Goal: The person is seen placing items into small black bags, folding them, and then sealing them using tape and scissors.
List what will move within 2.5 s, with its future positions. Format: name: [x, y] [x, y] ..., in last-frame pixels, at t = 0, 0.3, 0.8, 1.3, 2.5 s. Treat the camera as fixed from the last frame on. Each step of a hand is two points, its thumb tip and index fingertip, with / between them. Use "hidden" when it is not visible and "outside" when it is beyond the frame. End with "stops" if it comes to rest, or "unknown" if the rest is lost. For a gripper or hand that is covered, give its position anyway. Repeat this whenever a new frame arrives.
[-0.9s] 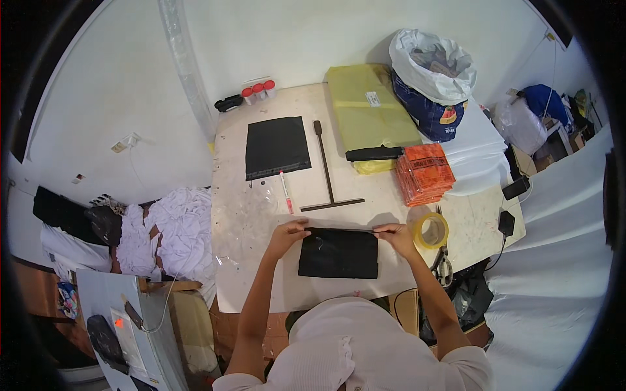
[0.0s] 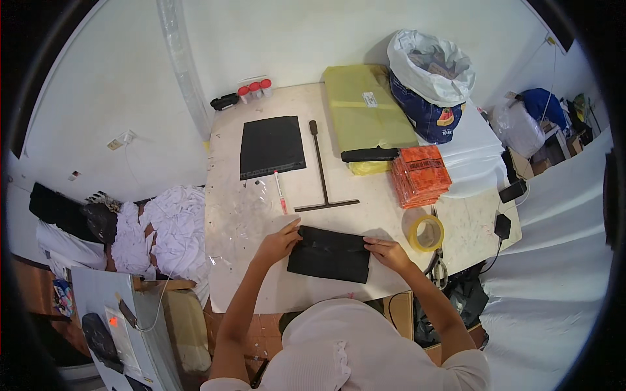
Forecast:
left hand: [295, 244]/[297, 239] [337, 250]/[336, 235] [353, 260]/[354, 241] [352, 260]/[353, 241] [348, 264]/[345, 243]
right hand: [371, 250]/[367, 247] [372, 251]/[367, 248] [377, 252]/[372, 248] [352, 273]/[359, 240] [353, 272]/[354, 235]

